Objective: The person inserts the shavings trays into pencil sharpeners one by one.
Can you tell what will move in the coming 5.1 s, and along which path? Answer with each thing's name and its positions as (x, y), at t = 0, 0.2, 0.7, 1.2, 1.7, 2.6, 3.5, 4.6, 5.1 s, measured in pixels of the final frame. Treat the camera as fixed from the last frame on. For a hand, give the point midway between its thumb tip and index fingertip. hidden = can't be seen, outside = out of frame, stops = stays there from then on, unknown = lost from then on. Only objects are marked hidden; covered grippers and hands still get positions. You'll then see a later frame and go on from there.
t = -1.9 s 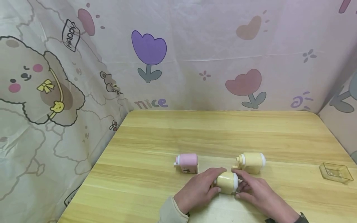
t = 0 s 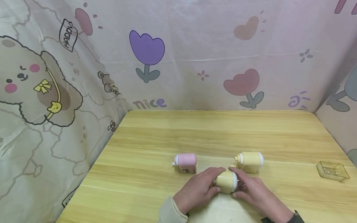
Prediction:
yellow pencil sharpener: (226, 182) (226, 182) (226, 182) (226, 182) (227, 182) (224, 181) (220, 165) stops
right hand: (228, 184) (228, 184) (228, 184) (227, 184) (228, 184) (227, 184) (229, 183) (279, 165) (316, 168)

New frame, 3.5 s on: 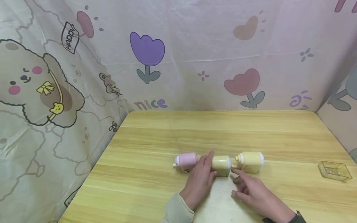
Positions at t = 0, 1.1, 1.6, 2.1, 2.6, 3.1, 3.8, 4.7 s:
clear yellowish shavings tray: (335, 171) (335, 171) (335, 171) (330, 168) (324, 167) (321, 167) (315, 168) (310, 167)
left hand: (212, 163) (225, 187) (226, 193) stops
right hand: (229, 183) (280, 164) (317, 167) (320, 172) (322, 171) (326, 173) (327, 174) (317, 172)

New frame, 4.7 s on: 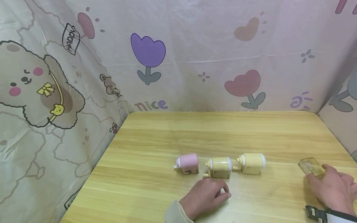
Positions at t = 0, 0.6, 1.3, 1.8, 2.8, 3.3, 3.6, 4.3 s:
clear yellowish shavings tray: (312, 168) (302, 167) (292, 174) (287, 182) (281, 189) (277, 191) stops
left hand: (226, 196) (226, 196) (226, 196) (226, 196) (231, 193) (245, 173) (245, 169) (249, 163)
right hand: (319, 173) (306, 169) (292, 172) (284, 181) (281, 191) (279, 194) (278, 194) (276, 192)

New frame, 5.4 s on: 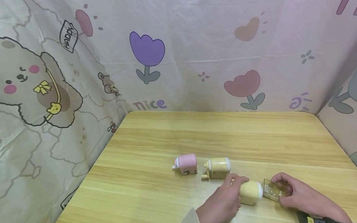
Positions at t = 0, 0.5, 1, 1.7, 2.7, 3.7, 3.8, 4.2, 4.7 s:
clear yellowish shavings tray: (274, 191) (274, 192) (272, 193) (268, 195) (264, 198) (262, 197) stops
right hand: (275, 194) (275, 195) (273, 197) (269, 200) (264, 202) (260, 201) (259, 201) (255, 198) (255, 196)

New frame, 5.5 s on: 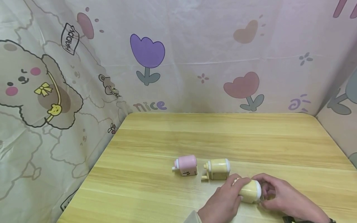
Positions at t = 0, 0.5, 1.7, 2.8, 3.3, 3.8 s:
yellow pencil sharpener: (248, 191) (249, 191) (249, 191) (249, 191) (249, 191) (263, 181)
left hand: (244, 190) (244, 191) (245, 191) (245, 191) (246, 191) (256, 179)
right hand: (254, 195) (252, 195) (249, 194) (248, 195) (256, 198) (267, 192)

